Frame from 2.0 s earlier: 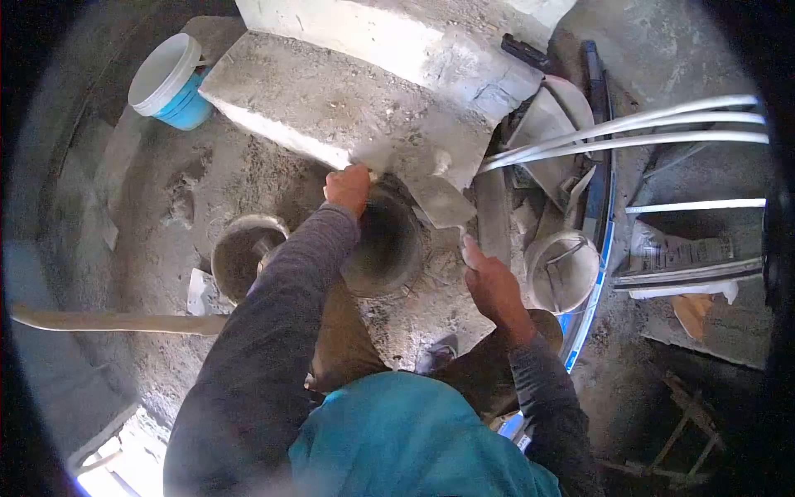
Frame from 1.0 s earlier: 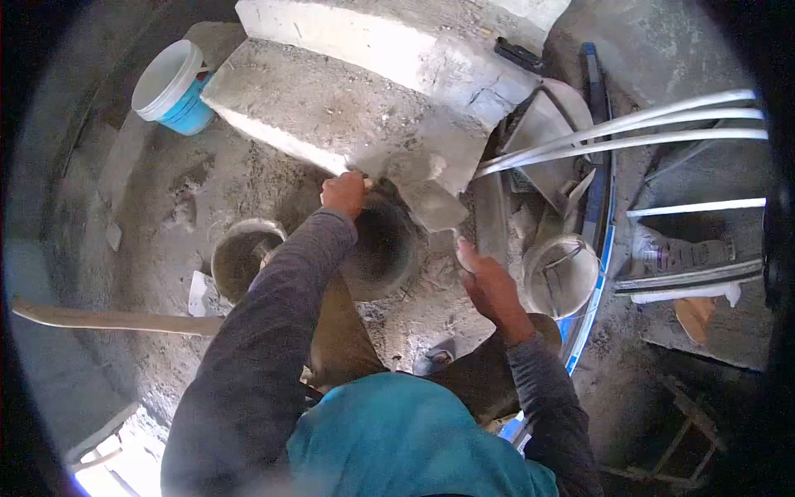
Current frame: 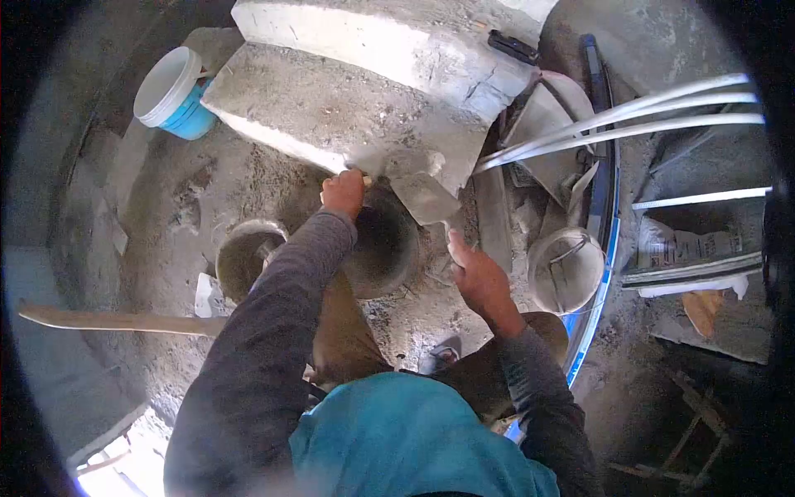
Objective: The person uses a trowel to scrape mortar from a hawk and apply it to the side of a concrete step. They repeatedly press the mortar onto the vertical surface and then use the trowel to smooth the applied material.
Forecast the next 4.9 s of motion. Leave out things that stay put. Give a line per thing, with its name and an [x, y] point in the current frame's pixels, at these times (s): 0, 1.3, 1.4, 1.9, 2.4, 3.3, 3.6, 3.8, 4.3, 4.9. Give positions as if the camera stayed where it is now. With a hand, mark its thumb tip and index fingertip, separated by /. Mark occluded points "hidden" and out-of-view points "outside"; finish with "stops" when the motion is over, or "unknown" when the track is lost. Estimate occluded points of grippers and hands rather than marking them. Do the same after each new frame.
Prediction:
square-tipped trowel with wooden handle: [427, 200] [435, 200] [432, 192] [434, 194] [438, 194] [437, 198] [438, 194] [437, 187] [433, 192] [423, 183]
left hand: [355, 181]/[353, 181] [360, 181]/[353, 180] [358, 182]/[354, 180] [358, 186]/[355, 182] [360, 187]/[356, 185] [371, 188]/[361, 190] stops
right hand: [455, 267]/[452, 232] [455, 267]/[457, 231] [455, 266]/[458, 230] [451, 262]/[455, 224] [461, 267]/[463, 230] [453, 266]/[459, 227] [447, 260]/[456, 222] [452, 263]/[459, 224] [449, 262]/[453, 222] [441, 253]/[443, 212]

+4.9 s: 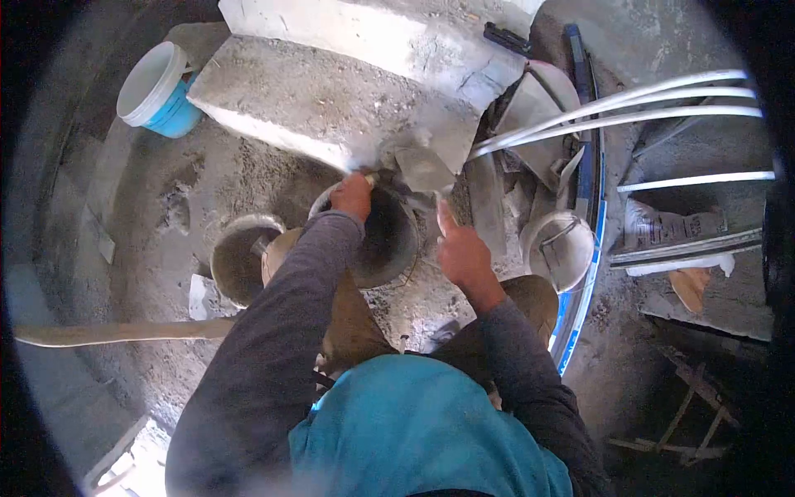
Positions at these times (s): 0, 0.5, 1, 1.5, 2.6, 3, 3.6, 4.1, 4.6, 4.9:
round-tipped trowel with wooden handle: [393, 153] [396, 154] [396, 151] [397, 150] [381, 107] [406, 141] [420, 229] [454, 233] [537, 251] [566, 166]
square-tipped trowel with wooden handle: [425, 170] [429, 177] [428, 164] [420, 179] [503, 190] [698, 35] hidden hidden hidden hidden
left hand: [367, 180]/[360, 180] [360, 184]/[359, 184] [364, 182]/[358, 179] [364, 181]/[357, 183] [381, 179]/[365, 166] [430, 270]/[424, 251] [391, 373]/[437, 284] [410, 343]/[437, 307] [421, 352]/[447, 316] [399, 300]/[445, 270]
right hand: [445, 238]/[445, 198] [450, 248]/[452, 207] [448, 233]/[451, 193] [446, 243]/[443, 203] [491, 233]/[507, 214] [472, 198]/[512, 155] [659, 329]/[702, 174] [653, 165]/[653, 70] unknown

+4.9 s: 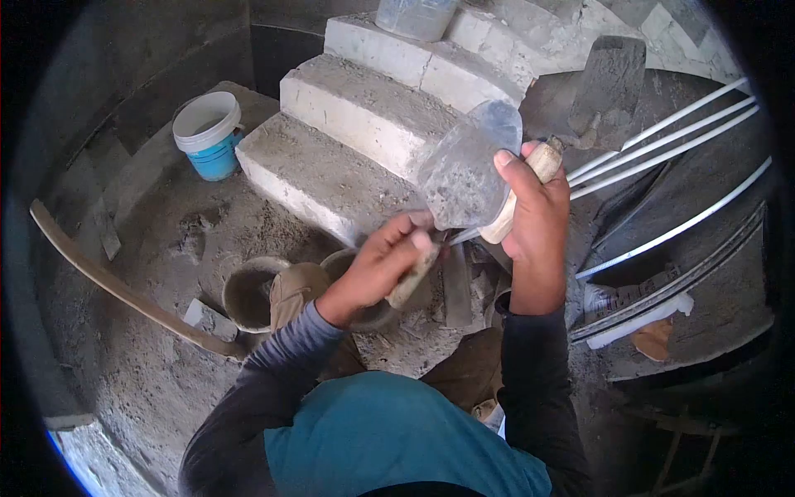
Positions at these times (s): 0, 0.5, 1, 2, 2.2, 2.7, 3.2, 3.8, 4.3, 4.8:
round-tipped trowel with wooden handle: [465, 174] [450, 158] [441, 177] [439, 195] [450, 187] [441, 191] [421, 187] [415, 187] [448, 175] [445, 187]
square-tipped trowel with wooden handle: [606, 99] [553, 143] [469, 199] [444, 185] [425, 189] [409, 200] [439, 185] [461, 185] [414, 195] [410, 191]
left hand: [415, 225]/[431, 226] [423, 240]/[408, 224] [407, 232]/[390, 213] [402, 242]/[391, 220] [406, 247]/[393, 222] [406, 246]/[392, 224] [406, 244]/[397, 231] [402, 243]/[402, 238] [403, 251]/[395, 236] [401, 249]/[390, 230]
right hand: [500, 153]/[520, 144] [497, 223]/[517, 207] [470, 257]/[479, 239] [455, 259]/[466, 238] [456, 261]/[471, 236] [453, 266]/[465, 241] [453, 265]/[469, 240] [455, 262]/[472, 235] [445, 262]/[459, 236] [441, 263]/[453, 239]

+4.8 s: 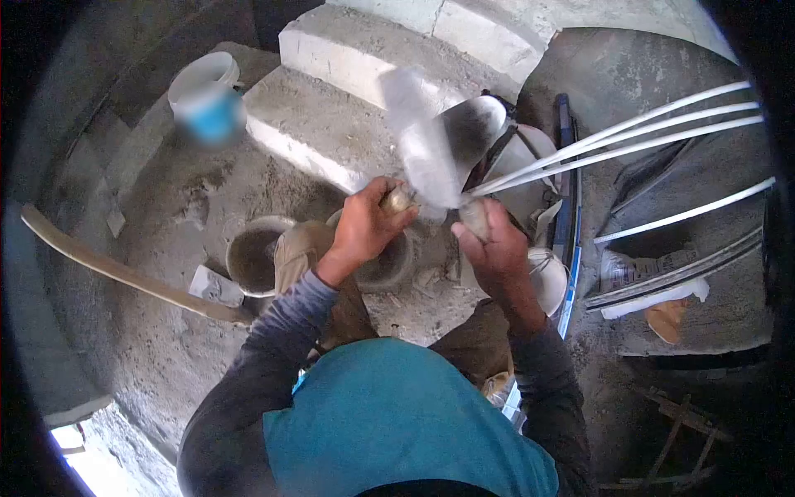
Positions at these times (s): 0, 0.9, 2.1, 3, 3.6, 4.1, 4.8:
round-tipped trowel with wooden handle: [462, 137] [466, 127] [445, 128] [457, 134] [442, 150] [461, 126] [469, 151]
square-tipped trowel with wooden handle: [421, 140] [429, 136] [418, 158] [414, 140] [489, 134] [431, 135] [422, 136]
left hand: [412, 207]/[399, 185] [414, 204]/[398, 181] [387, 182]/[414, 192] [409, 206]/[394, 179] [412, 203]/[405, 199] [412, 208]/[394, 180] [392, 210]/[382, 182]
right hand: [457, 225]/[471, 197] [458, 224]/[473, 198] [473, 220]/[492, 191] [462, 222]/[480, 202] [474, 222]/[494, 203] [469, 225]/[488, 200] [471, 231]/[492, 204]

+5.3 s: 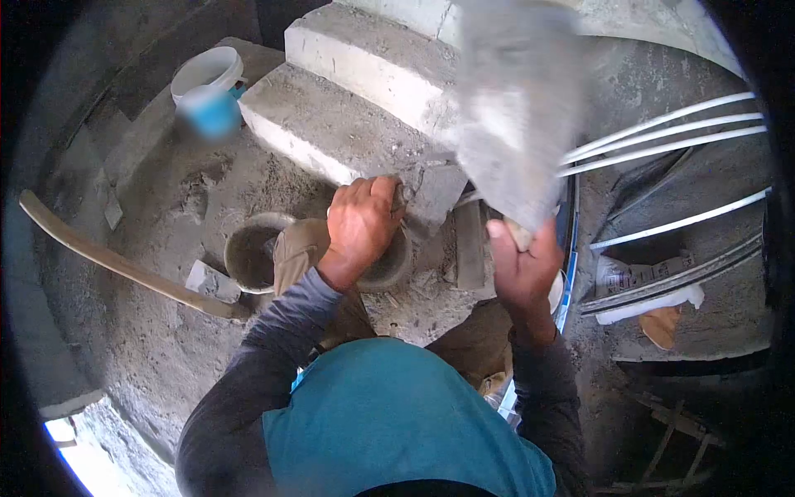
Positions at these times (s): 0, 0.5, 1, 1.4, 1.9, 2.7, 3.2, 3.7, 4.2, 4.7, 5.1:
round-tipped trowel with wooden handle: [445, 163] [440, 165] [470, 167] [473, 177] [478, 179] [481, 170] [481, 185] [450, 164] [445, 139] [435, 111] [401, 117]
square-tipped trowel with wooden handle: [515, 118] [459, 126] [416, 142] [417, 135] [421, 125] [443, 131] [468, 109] [503, 99] [545, 110] [417, 147] [455, 129]
left hand: [398, 205]/[395, 179] [396, 206]/[394, 184] [397, 207]/[399, 179] [394, 209]/[401, 182] [396, 208]/[401, 184] [405, 193]/[408, 179] [402, 197]/[406, 178] [393, 176]/[385, 172] [410, 182]/[392, 170] [420, 194]/[404, 186] [383, 168]/[400, 172]
right hand: [481, 226]/[505, 201] [487, 223]/[512, 193] [478, 235]/[495, 206] [475, 230]/[499, 200] [482, 226]/[501, 192] [475, 235]/[491, 206] [485, 233]/[503, 200] [498, 237]/[529, 194] [501, 237]/[530, 195] [473, 237]/[495, 197] [481, 229]/[502, 196]

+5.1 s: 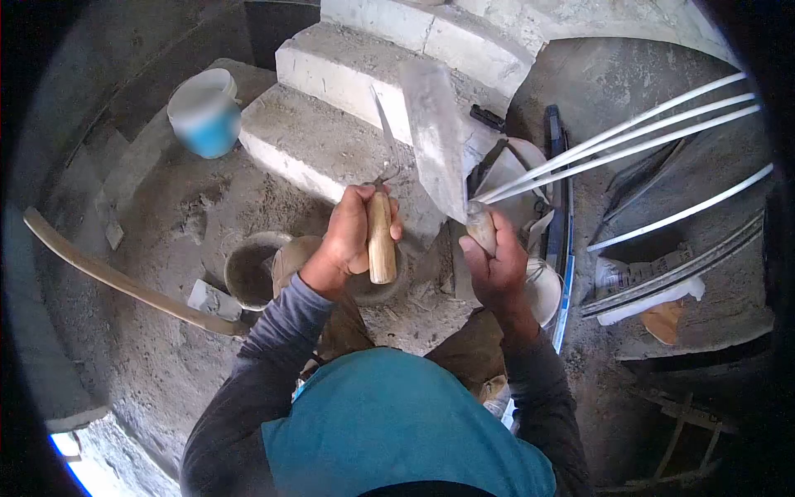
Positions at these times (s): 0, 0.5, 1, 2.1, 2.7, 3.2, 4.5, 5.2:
round-tipped trowel with wooden handle: [385, 134] [395, 142] [398, 143] [403, 142] [394, 144] [394, 143] [392, 185] [406, 166]
square-tipped trowel with wooden handle: [436, 143] [468, 147] [491, 151] [449, 151] [451, 155] [455, 161] [560, 173] [452, 163]
left hand: [370, 185]/[387, 188] [371, 182]/[390, 195] [368, 178]/[391, 191] [376, 185]/[394, 199] [371, 179]/[397, 190] [375, 178]/[390, 194] [402, 245]/[393, 235] [418, 232]/[410, 224]
right hand: [467, 238]/[486, 204] [459, 242]/[483, 208] [463, 243]/[487, 207] [455, 243]/[478, 212] [467, 237]/[483, 207] [463, 235]/[482, 206] [487, 250]/[495, 233] [459, 245]/[475, 226]

